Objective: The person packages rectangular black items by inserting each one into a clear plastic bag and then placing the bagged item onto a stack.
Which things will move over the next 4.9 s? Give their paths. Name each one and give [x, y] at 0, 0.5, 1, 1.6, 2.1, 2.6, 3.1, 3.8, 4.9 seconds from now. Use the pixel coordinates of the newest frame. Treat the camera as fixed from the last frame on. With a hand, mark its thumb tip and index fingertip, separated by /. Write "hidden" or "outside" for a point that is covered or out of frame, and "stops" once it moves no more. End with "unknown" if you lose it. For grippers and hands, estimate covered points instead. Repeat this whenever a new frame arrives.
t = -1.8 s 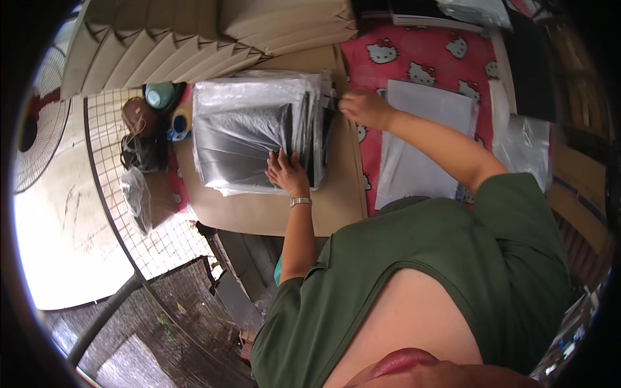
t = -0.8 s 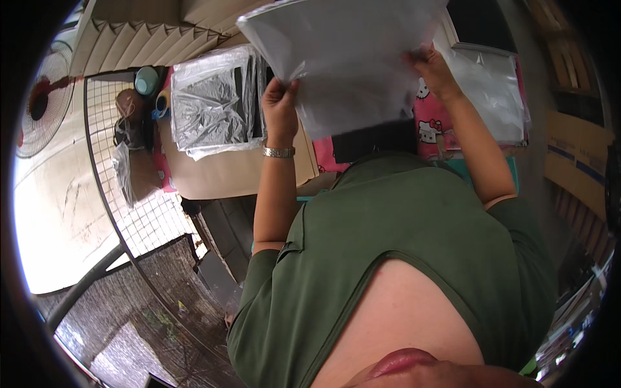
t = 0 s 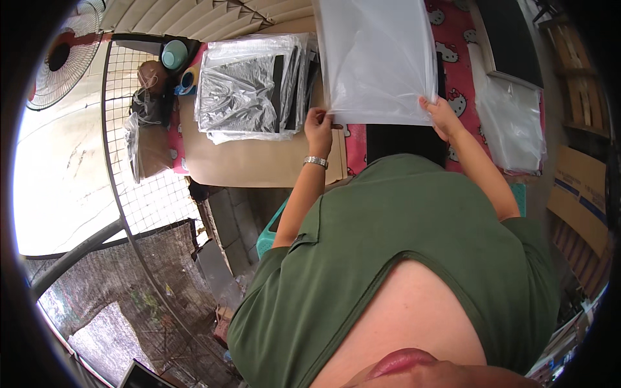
white board in clear plastic bag: [376, 56] [320, 72] [230, 93] [241, 83] stops
clear plastic bag: hidden hidden hidden [505, 113] [504, 116] [424, 122] [395, 100] [393, 82] [423, 84]
left hand: [332, 112]/[329, 113] [290, 110]/[290, 102] [226, 124]/[227, 123] [340, 92]/[338, 83] [406, 121]/[411, 111] [397, 114]/[404, 99] [371, 117]/[376, 91] [370, 75]/[376, 76] [359, 107]/[365, 105]
right hand: [420, 98]/[416, 96] [387, 110]/[381, 101] [469, 99]/[472, 89] [487, 136]/[493, 132] [471, 121]/[473, 115] [457, 114]/[448, 108] [401, 105]/[395, 100] [410, 76]/[406, 82] [463, 47]/[454, 39]

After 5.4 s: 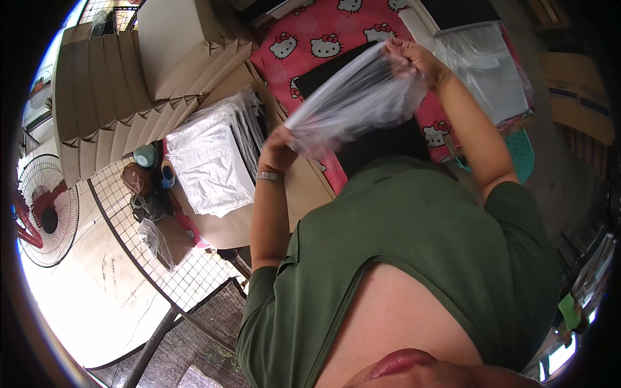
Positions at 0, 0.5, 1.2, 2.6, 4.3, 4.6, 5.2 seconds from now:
black rectangular board: [369, 121] [369, 121] [371, 141] [355, 138] [209, 170] [214, 163] [214, 163]
clear plastic bag: [354, 102] [337, 72] [343, 93] [355, 132] [209, 170] [214, 163] [214, 163]
clear plastic bag: hidden hidden hidden hidden [471, 74] [473, 80] [394, 126]
left hand: [288, 125]/[309, 120] [296, 89]/[293, 86] [280, 102]/[284, 112] [313, 169]/[309, 147] [236, 122]/[226, 123] [258, 120]/[254, 118] [348, 124]/[351, 118]
right hand: [395, 46]/[388, 51] [376, 45]/[370, 35] [404, 57]/[399, 40] [409, 116]/[400, 111] [456, 106]/[457, 103] [459, 116]/[459, 112] [375, 86]/[369, 84]

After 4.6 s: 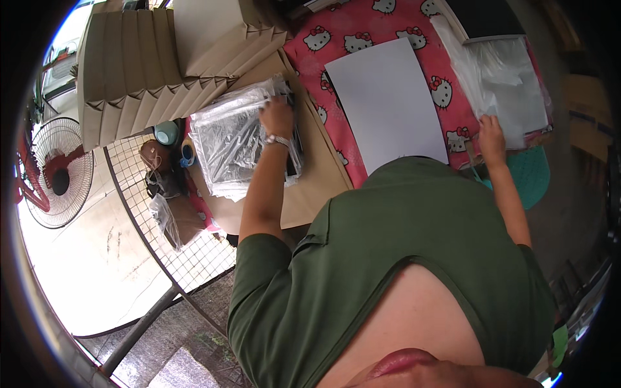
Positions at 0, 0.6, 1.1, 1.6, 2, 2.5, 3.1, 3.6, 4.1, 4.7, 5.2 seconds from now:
white rectangular board: [388, 105] [388, 105] [388, 105] [388, 105] [388, 105] [388, 105] [388, 105] [388, 105] [388, 105] [395, 95] [425, 129]
clear plastic bag: [497, 89] [433, 142] [417, 124] [417, 137] [419, 137] [419, 123] [430, 97] [403, 80] [384, 60] [378, 51] [458, 132]
left hand: [285, 107]/[281, 105] [376, 116]/[379, 111] [350, 100]/[365, 105] [340, 96]/[392, 113] [362, 114]/[358, 107] [320, 107]/[333, 105] [334, 140]/[345, 129] [316, 110]/[326, 99] [310, 81]/[324, 76] [320, 71]/[322, 73] [286, 136]/[286, 143]
right hand: [481, 123]/[481, 120] [406, 81]/[400, 80] [391, 87]/[397, 92] [426, 113]/[423, 87] [385, 102]/[392, 103] [387, 133]/[383, 137] [426, 45]/[419, 49] [416, 62]/[415, 70] [417, 41]/[412, 42] [407, 40]/[404, 33] [464, 91]/[448, 78]

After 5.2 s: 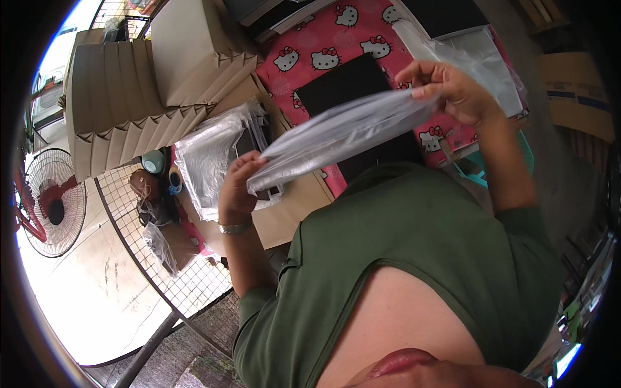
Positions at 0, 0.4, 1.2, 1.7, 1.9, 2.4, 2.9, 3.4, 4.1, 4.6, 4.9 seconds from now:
white rectangular board: [344, 136] [346, 150] [351, 111] [211, 171] [211, 176] [216, 167] stops
clear plastic bag: [344, 134] [346, 150] [351, 111] [210, 171] [211, 176] [216, 167] stops
clear plastic bag: [461, 68] [461, 68] [461, 68] [461, 68] [448, 75] [455, 86] [384, 130] [374, 127] [355, 139] [331, 147] [336, 149]
left hand: [261, 157]/[262, 163] [319, 162]/[319, 161] [341, 178]/[338, 171] [254, 204]/[251, 200] [247, 193]/[247, 189] [290, 170]/[278, 167] [351, 125]/[348, 121] [348, 113]/[349, 109] [313, 113]/[328, 117] [267, 138]/[280, 130] [289, 124]/[298, 129]
right hand: [421, 91]/[405, 82] [413, 128]/[410, 120] [406, 155]/[401, 145] [482, 77]/[495, 79] [482, 81]/[483, 86] [416, 94]/[417, 92] [375, 92]/[372, 89] [370, 108]/[363, 95] [357, 140]/[357, 143] [392, 128]/[384, 129] [363, 160]/[343, 138]

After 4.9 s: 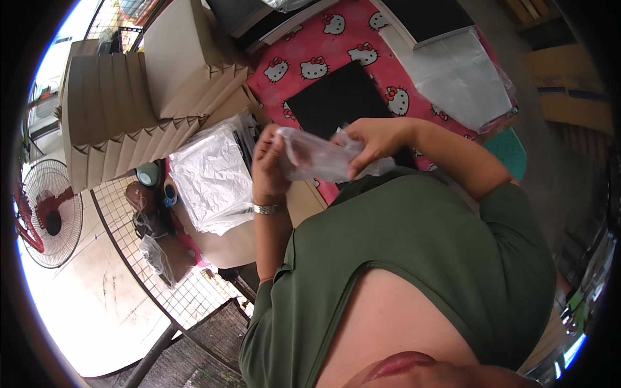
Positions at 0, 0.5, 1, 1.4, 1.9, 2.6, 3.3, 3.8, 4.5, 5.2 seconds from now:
black rectangular board: [342, 107] [342, 107] [342, 107] [342, 107] [342, 107] [342, 107] [342, 107] [327, 124] [323, 111] [325, 129]
clear plastic bag: [325, 157] [334, 137] [321, 134] [323, 128] [338, 128] [314, 110] [322, 91] [310, 103] [323, 112] [325, 130]
left hand: [278, 134]/[287, 139] [273, 159]/[283, 153] [255, 146]/[270, 135] [257, 137]/[272, 132] [301, 140]/[311, 140] [280, 136]/[271, 122] [288, 115]/[282, 114] [235, 150]/[237, 141] [316, 181]/[320, 180] [334, 199]/[330, 199]
right hand: [352, 167]/[332, 146] [364, 95]/[367, 106] [367, 108]/[367, 113] [369, 82]/[362, 87] [374, 93]/[365, 83] [361, 79]/[350, 63] [352, 69]/[350, 58] [375, 61]/[360, 51] [404, 141]/[398, 136] [394, 154]/[392, 146]

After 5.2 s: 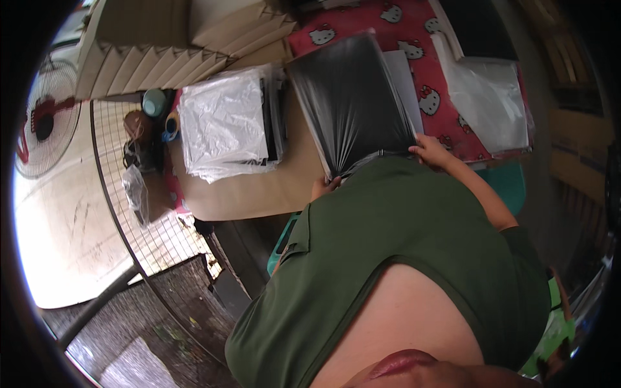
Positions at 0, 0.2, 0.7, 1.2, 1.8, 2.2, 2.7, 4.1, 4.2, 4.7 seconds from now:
black rectangular board: [351, 105] [279, 110] [218, 134] stops
clear plastic bag: [351, 105] [278, 111] [218, 135] [220, 131] stops
clear plastic bag: hidden [333, 173] [288, 132] [308, 115] [337, 101] [337, 95] [344, 90] [359, 101] [357, 95] [353, 118]
left hand: [338, 176]/[333, 175] [312, 182]/[313, 186] [268, 156]/[273, 162] [303, 127]/[294, 102] [305, 101]/[304, 90] [307, 94]/[304, 97] [324, 98]/[324, 98] [332, 98]/[330, 95] [331, 98]/[327, 96] [303, 100]/[324, 104]
right hand: [411, 149]/[411, 141] [358, 119]/[359, 114] [300, 94]/[288, 80] [336, 124]/[318, 97] [348, 84]/[343, 86] [363, 69]/[353, 62] [341, 60]/[351, 53] [355, 75]/[359, 85] [354, 77]/[361, 85] [398, 87]/[385, 90]

